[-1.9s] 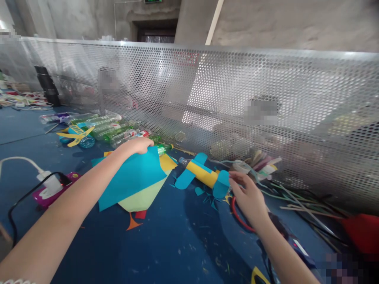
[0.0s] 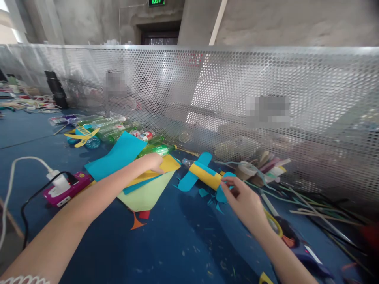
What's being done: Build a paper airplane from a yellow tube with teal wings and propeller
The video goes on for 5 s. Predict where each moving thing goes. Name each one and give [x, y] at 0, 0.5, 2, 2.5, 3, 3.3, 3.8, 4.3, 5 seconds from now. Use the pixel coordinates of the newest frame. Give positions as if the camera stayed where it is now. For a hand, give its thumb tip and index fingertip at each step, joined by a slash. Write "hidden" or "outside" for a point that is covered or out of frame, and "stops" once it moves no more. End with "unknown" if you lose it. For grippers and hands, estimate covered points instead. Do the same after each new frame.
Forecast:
green plastic bottle: [158, 150] [157, 165] [156, 148] stops
yellow tube airplane with teal wings: [205, 176] [205, 176] [218, 178] stops
left hand: [166, 174]/[158, 171] [138, 160]/[138, 159] [165, 159]/[167, 158] unknown
right hand: [222, 183]/[221, 182] [219, 185]/[216, 185] [212, 191]/[208, 188] [209, 192]/[206, 191] [209, 192]/[205, 191] [207, 194]/[204, 192] [206, 195]/[202, 194] [206, 197]/[202, 197] [204, 197]/[200, 197]

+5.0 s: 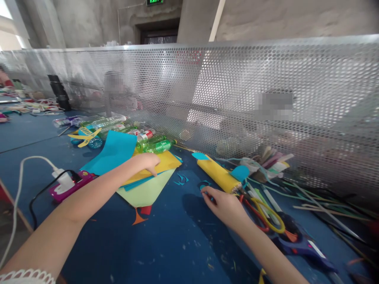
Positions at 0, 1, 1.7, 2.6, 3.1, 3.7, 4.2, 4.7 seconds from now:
light green paper sheet: [146, 191] [146, 191] [149, 197] [146, 197] [163, 192] [146, 198] [146, 193] [146, 193]
light green paper sheet: hidden hidden [165, 204] hidden hidden [204, 239] [211, 232] [206, 226]
left hand: [157, 177]/[156, 168] [156, 176]/[160, 165] [159, 176]/[162, 170] [174, 183]/[179, 177] [189, 199]/[187, 182] [171, 192]/[169, 187] outside/[218, 273] outside
right hand: [205, 193]/[201, 193] [161, 185]/[160, 189] [169, 188]/[171, 191] unknown

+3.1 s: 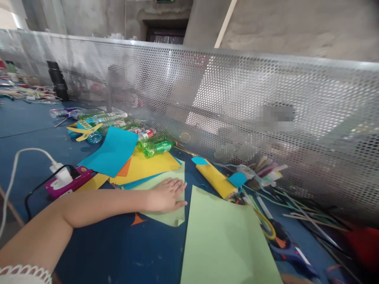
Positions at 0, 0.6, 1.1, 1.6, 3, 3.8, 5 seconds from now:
light green paper sheet: [163, 193] [149, 199] [161, 196] stops
light green paper sheet: hidden [201, 242] [209, 235] [205, 230] [211, 229] [208, 226] [209, 223]
left hand: [188, 202]/[186, 184] [172, 194]/[169, 189] outside/[215, 276] outside [179, 246]/[176, 250] [176, 229]/[174, 234] [176, 222]/[175, 220]

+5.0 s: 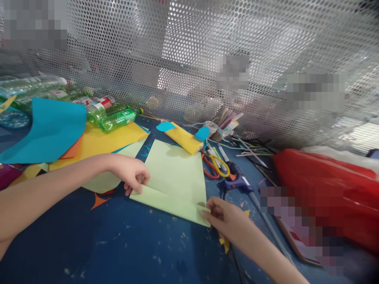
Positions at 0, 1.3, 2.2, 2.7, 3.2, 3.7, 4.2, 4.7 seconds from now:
left hand: [140, 192]/[140, 190] [174, 251]/[189, 214] [174, 268]/[186, 217] [180, 271]/[185, 218] [179, 269]/[186, 217] [168, 274]/[160, 210] [156, 271]/[139, 205] [155, 264]/[135, 204]
right hand: [202, 211]/[209, 214] [201, 208]/[207, 212] [201, 207]/[208, 213] [192, 210]/[198, 202] [193, 212]/[195, 200] [202, 216]/[200, 200] [207, 219]/[204, 207] [210, 222]/[204, 205]

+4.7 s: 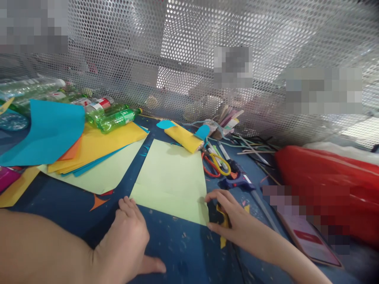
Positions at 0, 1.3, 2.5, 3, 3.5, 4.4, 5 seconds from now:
light green paper sheet: [173, 180] [190, 161] [160, 145] [158, 150] [174, 149] [167, 148] [160, 137]
red and yellow scissors: [216, 163] [216, 163] [216, 163] [216, 163] [216, 163] [216, 163] [207, 159]
left hand: [157, 265]/[135, 204] [132, 97]/[170, 140] [136, 130]/[149, 154] unknown
right hand: [212, 221]/[206, 204] [243, 154]/[244, 157] [197, 169]/[195, 159] [193, 172]/[195, 156] [192, 173]/[197, 153] [193, 167]/[196, 155] [206, 161]/[206, 161]

